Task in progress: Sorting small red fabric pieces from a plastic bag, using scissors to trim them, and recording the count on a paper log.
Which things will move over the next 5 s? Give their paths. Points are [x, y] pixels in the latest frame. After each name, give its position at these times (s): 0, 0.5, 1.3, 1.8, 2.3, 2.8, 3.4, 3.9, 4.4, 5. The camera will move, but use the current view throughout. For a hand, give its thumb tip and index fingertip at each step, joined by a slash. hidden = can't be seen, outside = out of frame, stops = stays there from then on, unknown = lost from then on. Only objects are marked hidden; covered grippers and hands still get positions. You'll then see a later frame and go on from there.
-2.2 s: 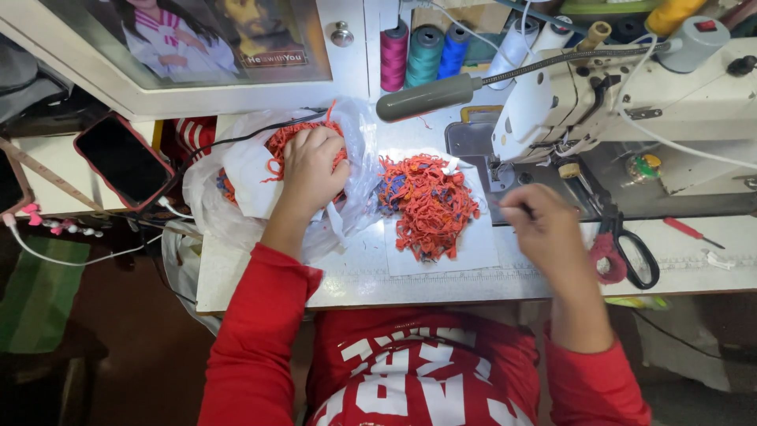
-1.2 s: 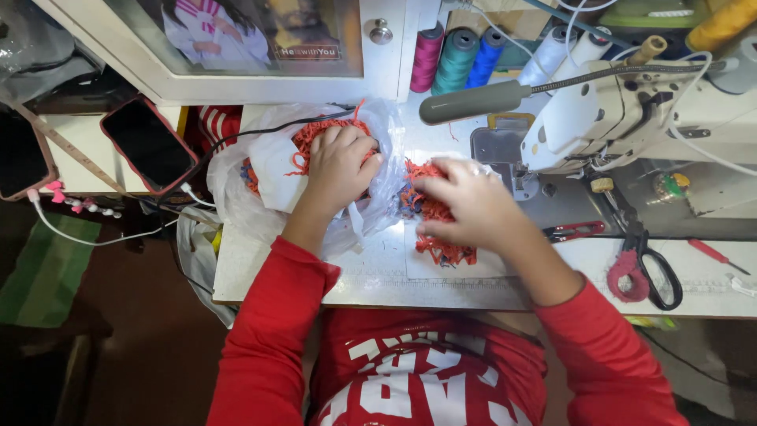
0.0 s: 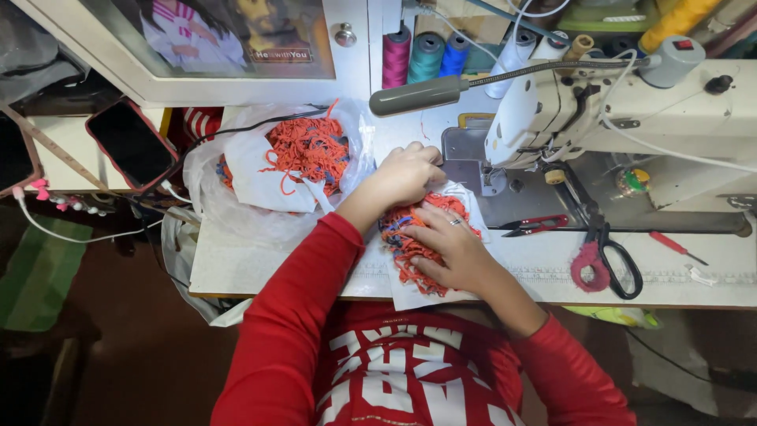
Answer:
pile of red and blue fabric scraps: [423, 239] [430, 246] [431, 240] [437, 234] [436, 233] [431, 232] [430, 226] [421, 216] [424, 213] [428, 207]
white fabric square: [433, 260] [450, 266] [453, 259] [453, 251] [452, 252] [448, 250] [444, 243] [429, 238] stops
left hand: [422, 184]/[444, 181] [448, 178]/[449, 178] [398, 179]/[410, 170] [419, 215]/[423, 192] [413, 194]/[426, 181] [391, 190]/[402, 173] [409, 206]/[420, 176] [405, 177]/[417, 155] [411, 178]/[415, 161] [422, 225]/[417, 201]
right hand: [411, 261]/[404, 231] [468, 211]/[470, 203] [442, 198]/[441, 189] [462, 191]/[447, 177] [461, 188]/[454, 177] [437, 202]/[433, 190] [449, 192]/[432, 193] [444, 203]/[444, 197] [460, 203]/[454, 189] [441, 241]/[435, 221]

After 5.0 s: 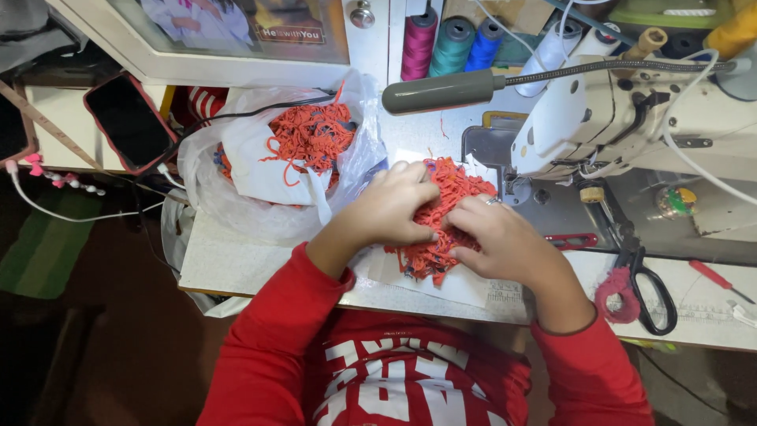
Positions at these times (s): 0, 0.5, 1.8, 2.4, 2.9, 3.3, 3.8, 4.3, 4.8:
pile of red and blue fabric scraps: [442, 215] [444, 215] [438, 208] [432, 157] [437, 163] stops
white fabric square: [440, 248] [444, 248] [442, 244] [426, 192] [440, 194] stops
lined paper log sheet: hidden hidden outside outside [234, 202] [284, 187] [304, 187] [304, 194] [309, 198]
clear pen with black end: hidden hidden [251, 348] [251, 348] [251, 348] [251, 348] [251, 348] [325, 268] [355, 265]
left hand: [434, 235]/[430, 208] [407, 240]/[409, 235] [429, 217]/[430, 198] [257, 282]/[250, 271] [199, 343]/[226, 327] [287, 338]/[298, 316] [309, 339]/[310, 314] [334, 279]/[333, 257] [345, 289]/[336, 270]
right hand: [454, 254]/[449, 231] [480, 231]/[482, 228] [445, 225]/[438, 207] [432, 191]/[414, 178] [265, 327]/[242, 292] [307, 323]/[302, 306] [310, 316]/[303, 307] [363, 226]/[360, 220] [363, 218]/[360, 214]

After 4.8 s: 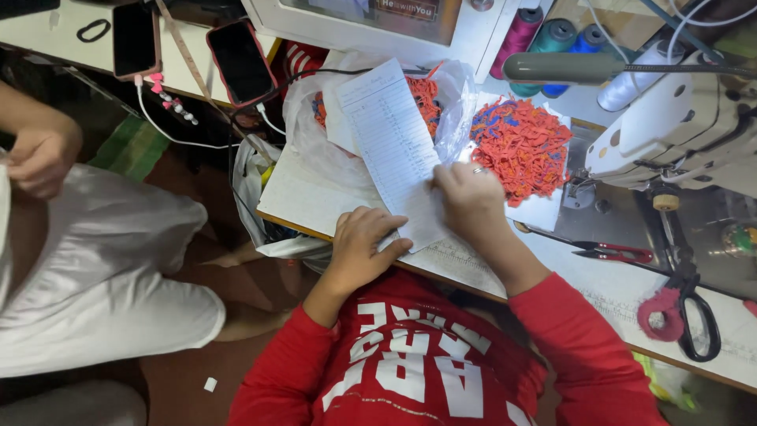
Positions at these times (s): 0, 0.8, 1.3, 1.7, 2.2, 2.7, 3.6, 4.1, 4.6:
lined paper log sheet: [395, 154] [375, 163] stops
clear pen with black end: [426, 220] [465, 227] [457, 225] [457, 223] [457, 224] [456, 224] [462, 218] stops
right hand: [438, 184]/[437, 179] [418, 222]/[424, 222] [416, 220]/[431, 231] [416, 219]/[431, 229] [415, 220]/[431, 229] [416, 218]/[432, 230] stops

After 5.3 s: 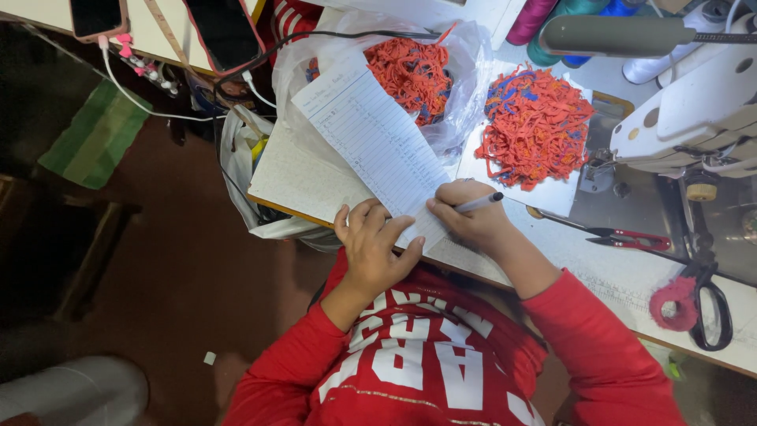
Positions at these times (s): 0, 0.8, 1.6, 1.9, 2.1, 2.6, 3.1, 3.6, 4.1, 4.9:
lined paper log sheet: [374, 144] [394, 152] [410, 176] [420, 176] [433, 188] [432, 187] stops
clear pen with black end: [473, 205] [481, 198] [480, 195] [480, 196] [501, 187] [499, 185] [497, 187] [505, 182] [490, 185] [490, 185]
left hand: [422, 237]/[411, 224] [422, 237]/[411, 222] [422, 237]/[411, 223] [421, 236]/[411, 222] [422, 236]/[411, 222] [422, 235]/[409, 221] [422, 234]/[410, 221] [422, 235]/[409, 219] [423, 236]/[398, 204] [424, 235]/[401, 200]
right hand: [430, 201]/[445, 212] [436, 193]/[450, 205] [438, 190]/[451, 201] [435, 193]/[447, 203] [436, 196]/[447, 205] [445, 199]/[453, 205] [480, 238]/[486, 239] [486, 252]/[491, 250] [487, 258]/[492, 253] [453, 198]/[459, 191]

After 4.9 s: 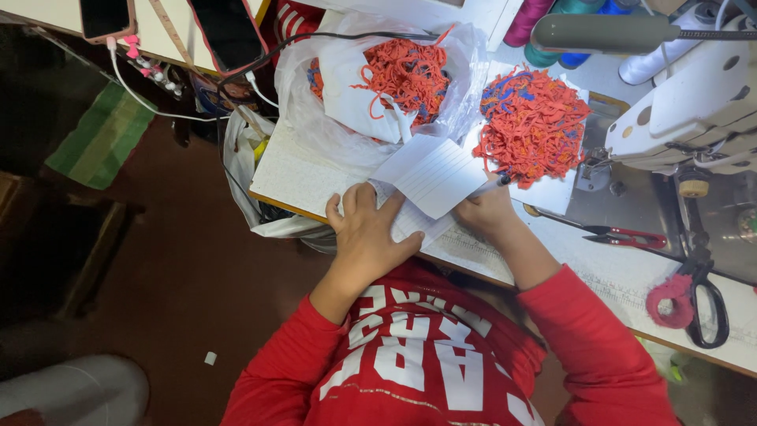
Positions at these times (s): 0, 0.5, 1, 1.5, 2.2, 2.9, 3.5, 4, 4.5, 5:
lined paper log sheet: [427, 186] [427, 187] [428, 188] [427, 188] [428, 187] [432, 188] [387, 174] stops
clear pen with black end: [488, 186] [492, 185] [495, 184] [494, 185] [491, 183] [503, 192] [494, 208] [486, 212] stops
left hand: [423, 234]/[400, 200] [421, 237]/[400, 202] [422, 236]/[400, 202] [421, 236]/[400, 201] [422, 235]/[401, 200] [423, 229]/[410, 213] [428, 238]/[407, 185] stops
right hand: [452, 199]/[458, 192] [447, 192]/[453, 183] [444, 191]/[441, 180] [471, 218]/[464, 207] [489, 244]/[474, 232] [450, 180]/[431, 175] [445, 200]/[453, 206] stops

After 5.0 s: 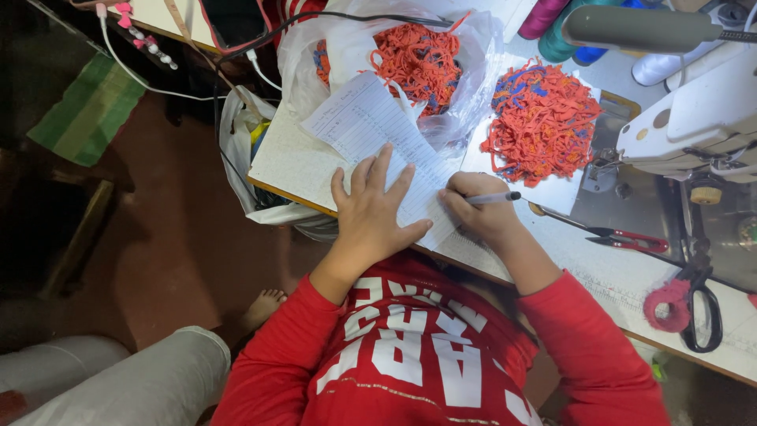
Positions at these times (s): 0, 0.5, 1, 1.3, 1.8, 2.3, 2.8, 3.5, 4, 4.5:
clear pen with black end: [486, 199] [489, 196] [488, 194] [488, 194] [489, 192] [489, 192] [491, 189] [491, 188] [540, 172] [453, 181]
left hand: [429, 224]/[410, 170] [429, 224]/[410, 170] [430, 225]/[410, 172] [430, 224]/[410, 171] [429, 225]/[409, 172] [429, 224]/[409, 172] [429, 225]/[409, 171] [429, 225]/[410, 171] [421, 222]/[406, 176] [376, 181]/[347, 150]
right hand: [444, 191]/[452, 199] [445, 189]/[454, 196] [445, 189]/[454, 196] [447, 187]/[454, 195] [447, 188]/[455, 196] [449, 186]/[458, 194] [450, 183]/[460, 192] [451, 180]/[461, 190] [499, 149]/[487, 173] [439, 184]/[451, 157]

